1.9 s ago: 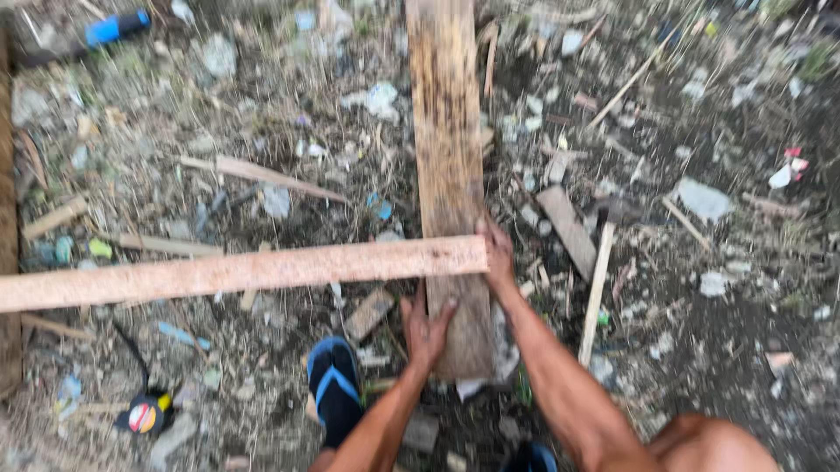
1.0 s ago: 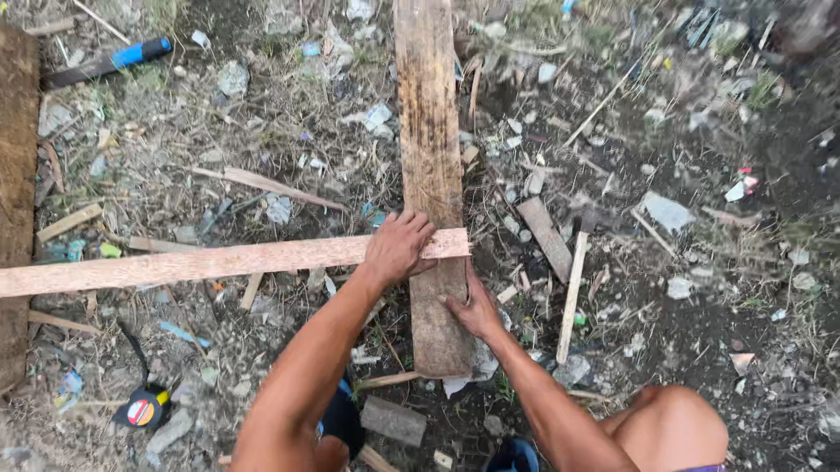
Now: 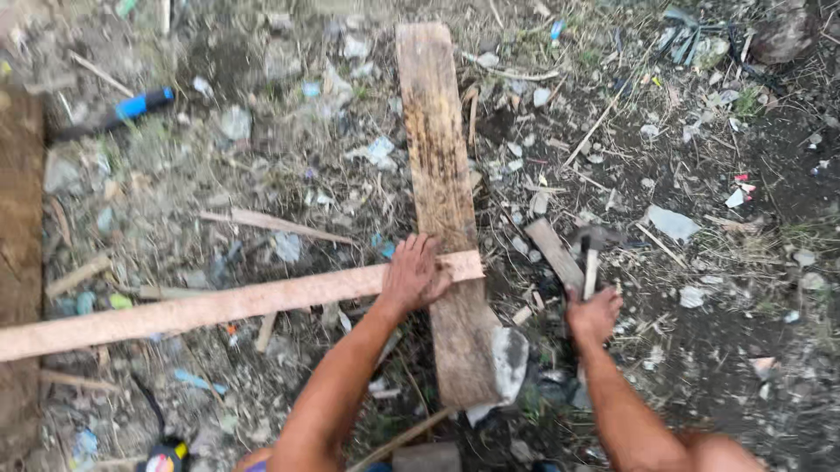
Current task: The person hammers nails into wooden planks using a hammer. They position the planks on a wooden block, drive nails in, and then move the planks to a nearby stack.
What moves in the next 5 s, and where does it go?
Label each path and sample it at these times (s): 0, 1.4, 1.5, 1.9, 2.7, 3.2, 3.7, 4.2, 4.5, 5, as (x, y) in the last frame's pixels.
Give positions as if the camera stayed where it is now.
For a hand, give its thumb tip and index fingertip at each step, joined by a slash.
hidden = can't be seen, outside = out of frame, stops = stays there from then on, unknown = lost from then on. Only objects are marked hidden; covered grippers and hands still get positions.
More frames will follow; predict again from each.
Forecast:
claw hammer with wooden handle: (589, 282) (427, 240) (431, 242) (439, 254) (477, 328) (487, 312) (488, 320) stops
long pinkish plank with nailed end: (236, 304) (204, 305) (207, 304) (206, 304) (211, 302) (218, 293) (217, 300) (222, 299) (217, 301) (216, 304)
small metal nail: hidden (414, 231) (413, 233) (425, 243) (434, 259) (439, 252) (438, 253) (447, 246) (453, 253) (452, 255)
left hand: (442, 265)/(439, 237) (411, 231)/(415, 226) (410, 229)/(415, 225) (427, 239)/(430, 234) (436, 270)/(431, 260) (439, 264)/(435, 253) (434, 246)/(440, 239) (443, 250)/(445, 239) (443, 255)/(450, 246) (445, 259)/(453, 247)
right hand: (572, 279)/(604, 276) (421, 233)/(427, 234) (424, 236)/(429, 236) (435, 244)/(437, 242) (479, 332)/(483, 329) (486, 326)/(490, 331) (484, 328)/(492, 329) (487, 334)/(490, 335) (486, 328)/(487, 329) (491, 332)/(493, 339)

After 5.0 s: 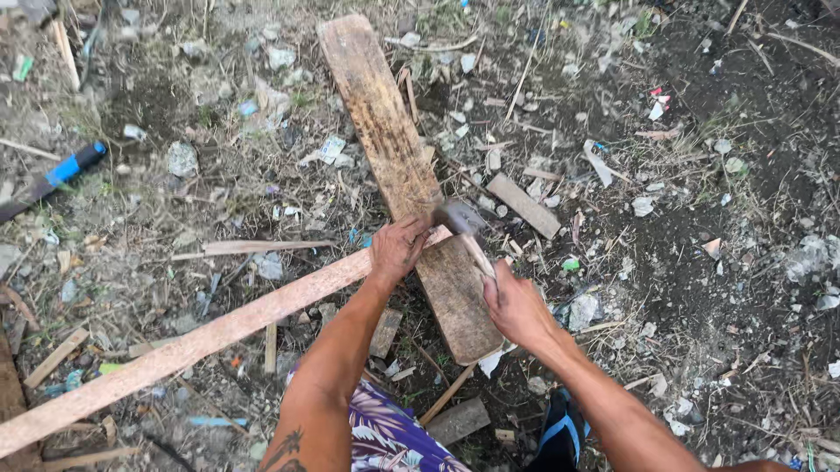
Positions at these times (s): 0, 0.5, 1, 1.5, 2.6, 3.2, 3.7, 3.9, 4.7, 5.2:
claw hammer with wooden handle: (482, 260) (498, 251) (477, 227) (445, 212) (512, 255) (532, 241) (491, 211) (482, 215) (497, 232) (504, 196)
long pinkish plank with nailed end: (220, 333) (229, 326) (231, 325) (238, 320) (245, 317) (245, 314) (238, 317) (231, 317) (244, 314) (245, 311)
left hand: (427, 233)/(432, 220) (400, 226)/(404, 195) (401, 227)/(404, 206) (414, 262)/(390, 229) (419, 263)/(403, 233) (414, 264)/(399, 228) (415, 266)/(400, 231) (411, 268)/(398, 230) (413, 262)/(398, 230) (412, 259)/(397, 227)
right hand: (486, 283)/(490, 289) (504, 269)/(509, 267) (469, 249)/(479, 227) (458, 230)/(448, 204) (498, 239)/(497, 248) (522, 233)/(519, 238) (488, 222)/(493, 215) (488, 228)/(492, 221) (497, 233)/(500, 234) (494, 189)/(488, 190)

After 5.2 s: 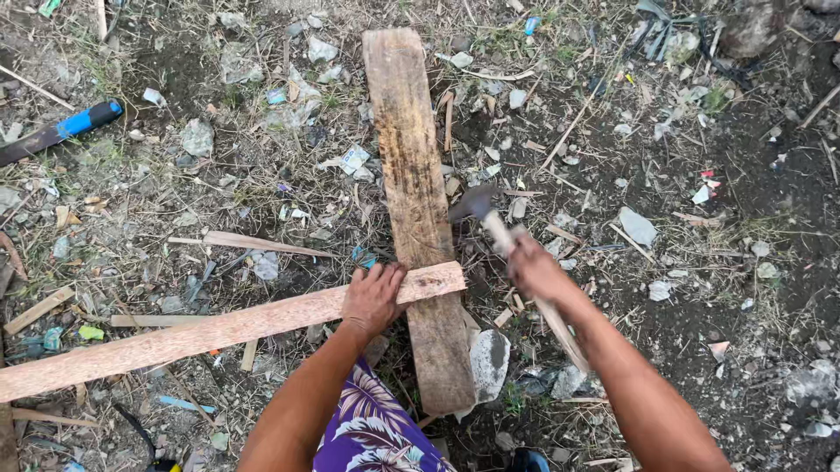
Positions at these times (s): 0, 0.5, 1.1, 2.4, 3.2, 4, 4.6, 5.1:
claw hammer with wooden handle: (520, 262) (484, 132) (522, 255) (462, 389) (417, 411) (522, 296) (499, 285) (490, 317)
long pinkish plank with nailed end: (228, 329) (223, 328) (233, 327) (247, 325) (228, 333) (242, 327) (230, 329) (222, 332)
right hand: (511, 253)/(505, 251) (489, 115)/(478, 115) (517, 258)/(512, 261) (471, 407)/(475, 399) (465, 439)/(427, 394) (521, 296)/(519, 299) (500, 289)/(504, 284) (500, 325)/(502, 322)

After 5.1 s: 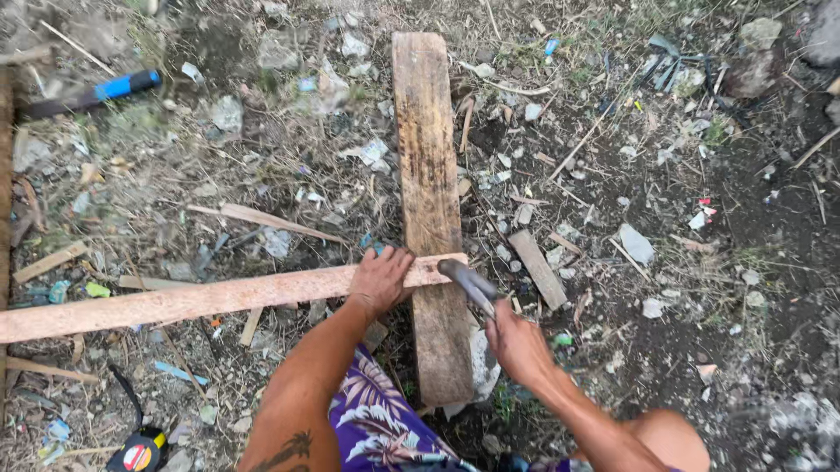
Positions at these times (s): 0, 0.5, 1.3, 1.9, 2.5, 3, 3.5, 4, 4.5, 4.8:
claw hammer with wooden handle: (488, 309) (507, 298) (691, 361) (478, 320) (491, 324) (495, 331) (467, 371) (354, 437) (321, 460) (321, 460)
long pinkish plank with nailed end: (230, 296) (230, 300) (234, 291) (236, 293) (227, 305) (222, 302) (105, 330) (164, 312) stops
left hand: (414, 287)/(407, 254) (406, 295)/(405, 261) (412, 288)/(407, 255) (415, 292)/(407, 251) (419, 297)/(405, 259) (417, 291)/(403, 255) (363, 302)/(359, 277) (224, 471)/(219, 463) outside outside
right hand: (497, 318)/(499, 316) (516, 298)/(506, 310) (539, 307)/(538, 298) (484, 329)/(484, 325) (494, 330)/(488, 339) (496, 340)/(495, 347) (469, 379)/(479, 365) (337, 429)/(334, 407) outside outside

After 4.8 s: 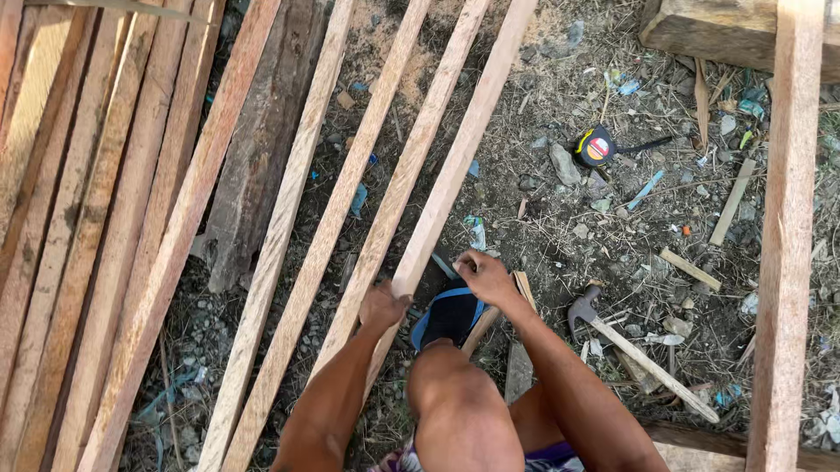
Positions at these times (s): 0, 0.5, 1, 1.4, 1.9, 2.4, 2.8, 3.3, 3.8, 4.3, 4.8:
long light wooden plank: (459, 157) (502, 121) (609, 105) (508, 151) (483, 211) (440, 244) (460, 117) stops
pinkish speckled wooden plank: (409, 157) (409, 157) (409, 157) (409, 157) (409, 157) (405, 168) (470, 32) stops
shorter tan wooden plank: (352, 170) (352, 170) (352, 170) (352, 170) (352, 170) (352, 170) (355, 193) (374, 189) (363, 150) (431, 92) (431, 92)
pale plank with dark saw marks: (283, 216) (283, 216) (283, 216) (283, 216) (283, 216) (283, 216) (283, 216) (283, 216) (247, 273) (253, 326) (288, 273)
long reddish plank with dark blotches: (188, 223) (188, 223) (188, 223) (188, 223) (188, 223) (188, 223) (188, 223) (188, 223) (188, 223) (188, 223) (149, 238)
left hand: (412, 302)/(388, 287) (422, 187)/(451, 241) (463, 77)/(433, 118) (473, 300)/(389, 236) (427, 304)/(406, 280) (375, 288)/(355, 282) (322, 279)/(301, 267) (341, 302)/(320, 283) (262, 300)/(250, 296) (244, 283)/(246, 283) (202, 252)/(170, 248)
right hand: (457, 269)/(460, 265) (439, 343)/(433, 309) (524, 208)/(528, 236) outside/(577, 18) (479, 140)/(493, 156) (418, 222)/(434, 235) (368, 229)/(377, 240) (368, 253)/(371, 260) (318, 261)/(327, 269) (262, 266)/(260, 254) (241, 257)/(242, 243)

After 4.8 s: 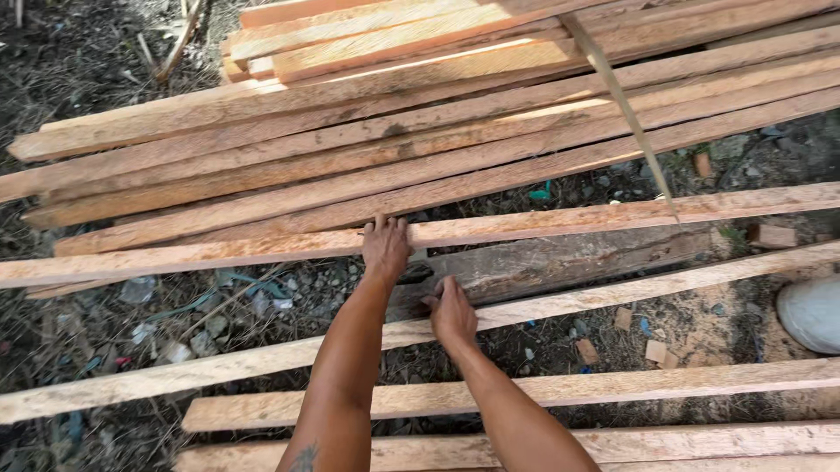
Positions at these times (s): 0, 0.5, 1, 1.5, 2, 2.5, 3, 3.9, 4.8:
pale plank with dark saw marks: (420, 330) (537, 313) (693, 290) stops
long reddish plank with dark blotches: (427, 235) (452, 334) outside hidden hidden hidden hidden hidden hidden
left hand: (412, 252)/(403, 221) (425, 388)/(412, 298) unknown
right hand: (427, 297)/(442, 291) (481, 322)/(468, 328) outside unknown

